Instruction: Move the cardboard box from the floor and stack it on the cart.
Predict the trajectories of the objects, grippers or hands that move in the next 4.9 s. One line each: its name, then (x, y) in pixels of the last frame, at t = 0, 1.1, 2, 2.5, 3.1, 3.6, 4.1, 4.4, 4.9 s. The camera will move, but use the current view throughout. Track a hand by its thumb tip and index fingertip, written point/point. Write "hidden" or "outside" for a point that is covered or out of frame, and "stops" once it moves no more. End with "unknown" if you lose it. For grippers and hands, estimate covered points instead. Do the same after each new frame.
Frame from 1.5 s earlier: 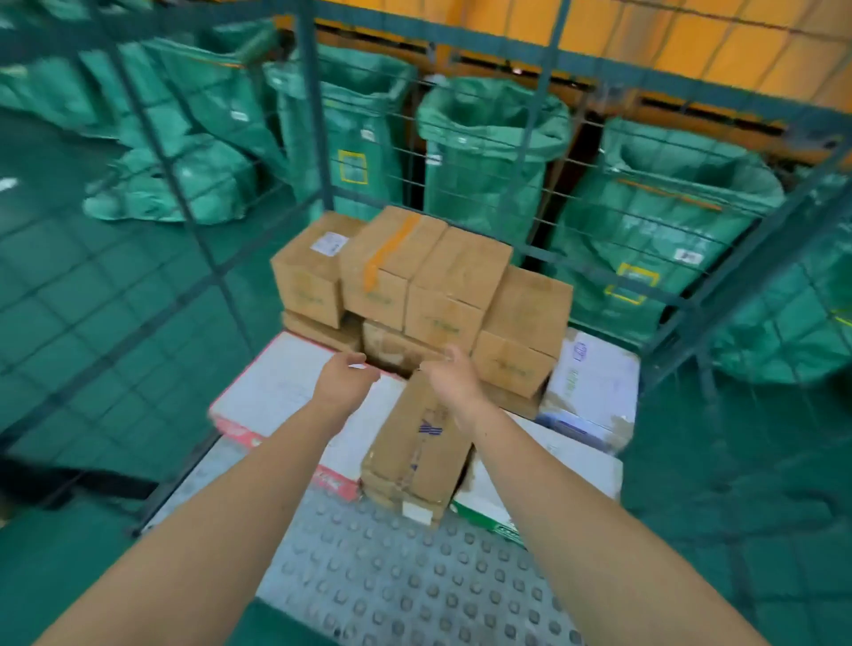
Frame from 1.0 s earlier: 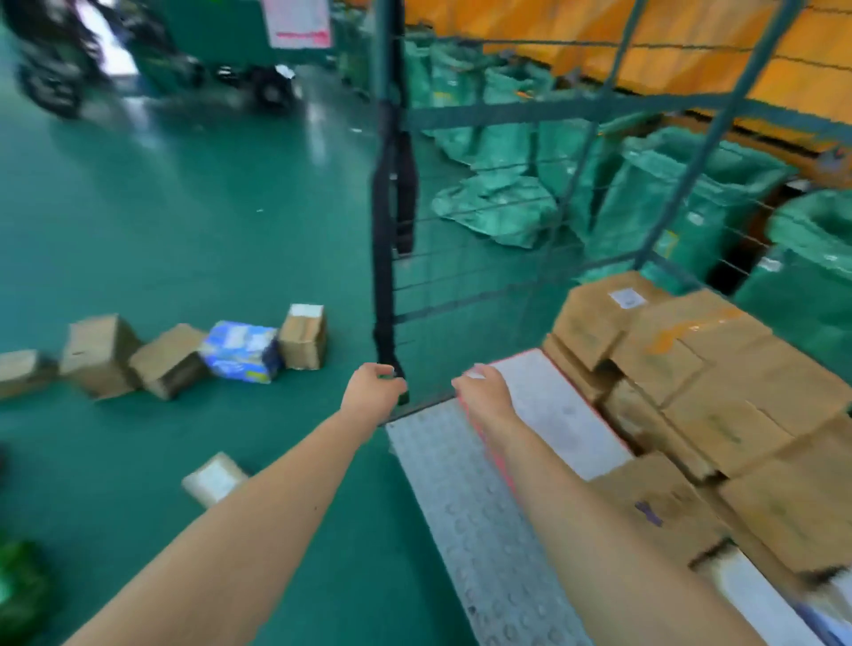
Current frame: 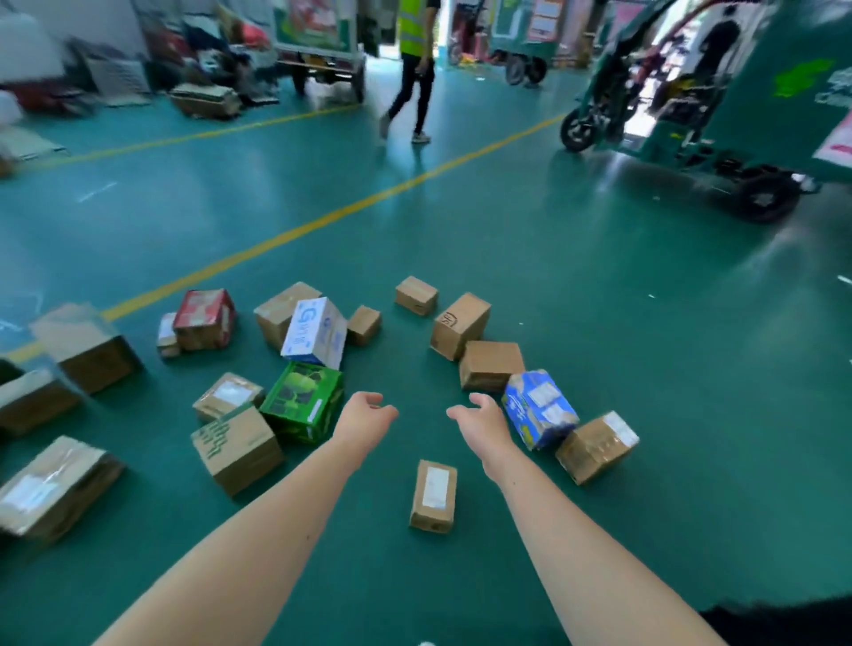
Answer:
left hand: (392, 409)/(378, 397) (129, 319)/(115, 322) outside outside outside outside (22, 317)/(25, 329) (51, 346)/(51, 363) (66, 333)/(86, 340)
right hand: (452, 408)/(471, 393) (184, 292)/(203, 284) outside/(6, 206) outside outside outside (8, 288)/(6, 296) (32, 315)/(26, 320) (36, 308)/(40, 304)

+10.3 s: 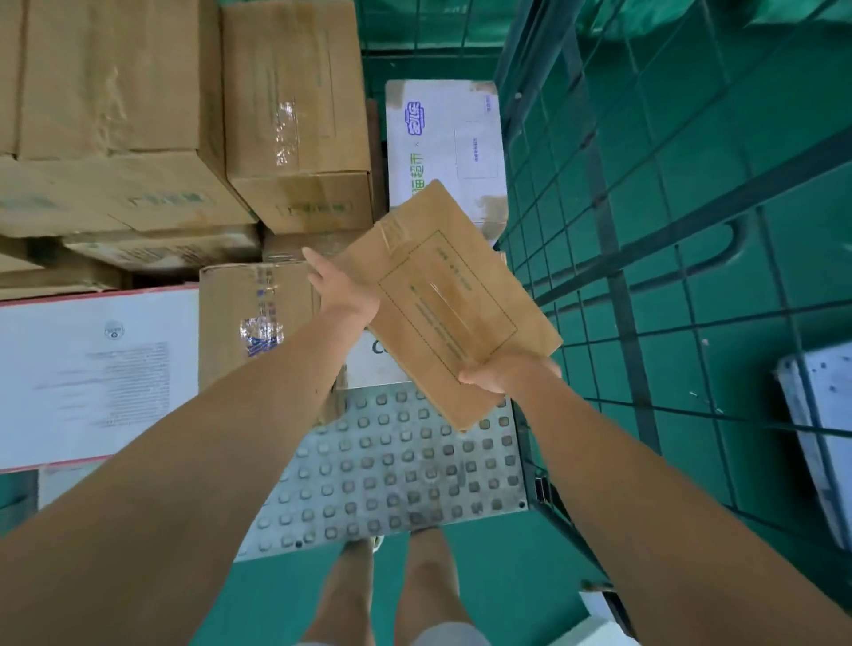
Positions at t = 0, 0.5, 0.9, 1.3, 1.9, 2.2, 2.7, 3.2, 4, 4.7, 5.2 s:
brown postal box with green pattern: (442, 306) (436, 308) (470, 251) (443, 129) (430, 103) (429, 102) (431, 102) (431, 102) (431, 102) hidden hidden
left hand: (360, 297)/(303, 254) (392, 302)/(360, 307) (447, 221)/(409, 214) (420, 94)/(382, 74) (403, 95)/(370, 41) (406, 91)/(372, 41) (400, 137)/(382, 113) (386, 233)/(402, 226) outside outside outside
right hand: (456, 374)/(511, 368) (466, 353)/(521, 303) (482, 285)/(558, 257) (451, 151)/(527, 128) (412, 117)/(468, 64) (418, 121)/(468, 66) (474, 162)/(482, 126) (511, 278)/(547, 230) outside outside outside

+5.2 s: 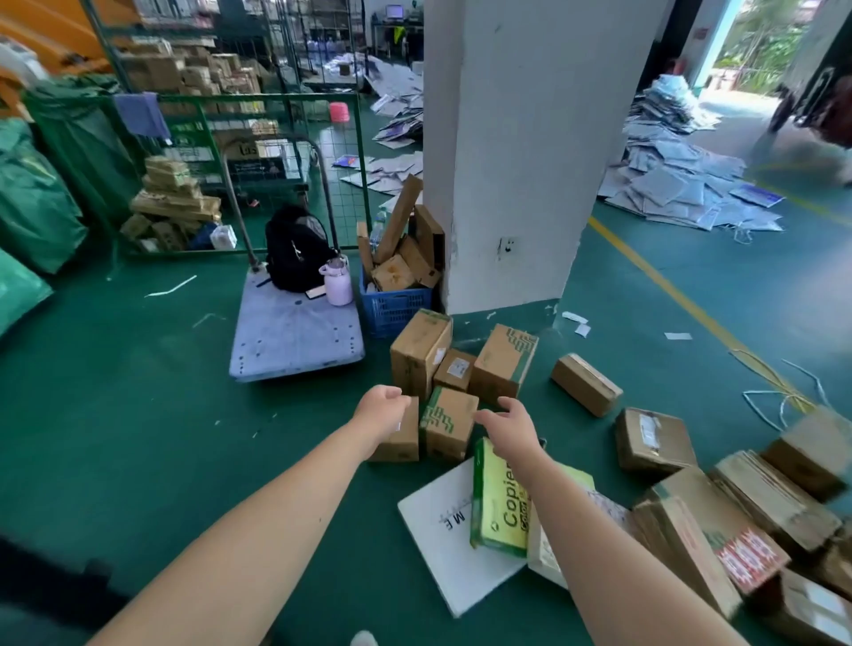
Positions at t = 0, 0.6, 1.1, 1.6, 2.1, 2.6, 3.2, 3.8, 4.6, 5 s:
brown box with white label and green stripe: (421, 350) (421, 350) (421, 350) (421, 350) (415, 346) (409, 346) (413, 314) (455, 377) outside outside
left hand: (407, 397)/(403, 392) (383, 269)/(382, 272) (415, 232)/(417, 237) (439, 269)/(442, 273) (441, 317)/(448, 316) (440, 319)/(440, 311) (435, 274)/(436, 266) (479, 322)/(484, 311) (476, 571)/(526, 548) outside
right hand: (479, 412)/(499, 396) (423, 282)/(442, 285) (443, 259)/(459, 265) (437, 295)/(443, 309) (428, 346)/(432, 364) (425, 339)/(414, 362) (425, 307)/(417, 329) (447, 365)/(437, 400) outside outside

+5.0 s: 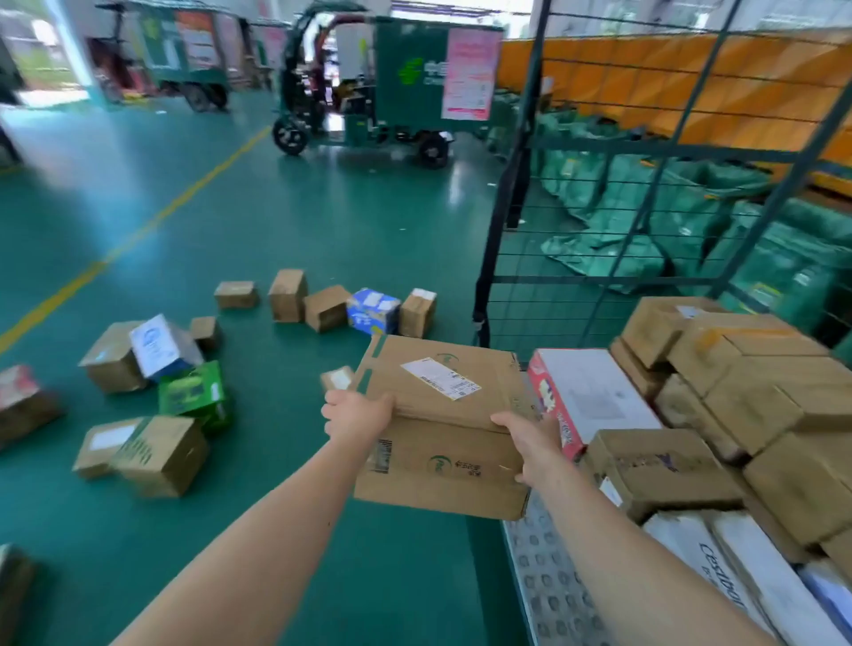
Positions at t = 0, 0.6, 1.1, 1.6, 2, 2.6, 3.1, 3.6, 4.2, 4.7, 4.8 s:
brown box with white label and green stripe: (443, 424) (532, 352) (583, 327) (621, 329) (613, 323) (604, 333) (600, 348) stops
left hand: (387, 399)/(341, 404) (501, 312)/(471, 309) (562, 286)/(537, 281) (611, 285)/(589, 278) (608, 286)/(591, 279) (594, 300)/(579, 294) (571, 316)/(570, 311) (571, 329)/(560, 319) (586, 307)/(584, 309) (566, 291)/(567, 290) (554, 288)/(555, 281)
right hand: (489, 416)/(523, 417) (572, 348)/(602, 363) (622, 317)/(646, 339) (653, 315)/(674, 343) (644, 309)/(653, 326) (616, 334)/(633, 353) (581, 354)/(606, 374) (583, 361)/(614, 376) (606, 318)/(612, 325) (594, 301)/(601, 306) (582, 295)/(584, 297)

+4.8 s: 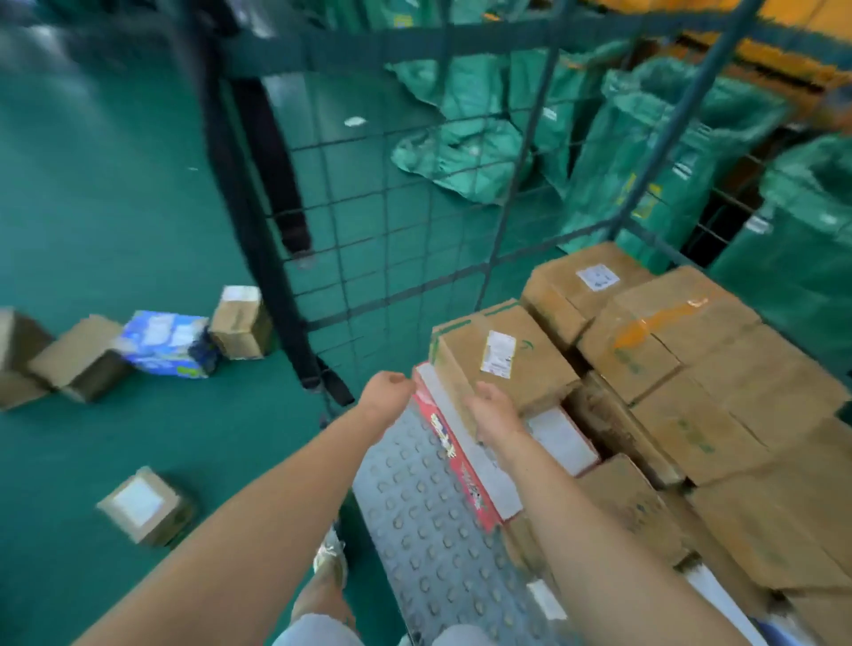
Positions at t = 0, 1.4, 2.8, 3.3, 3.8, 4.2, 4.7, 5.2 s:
left hand: (411, 388)/(408, 388) outside outside outside outside outside outside outside
right hand: (462, 398)/(467, 387) outside outside outside outside outside outside outside

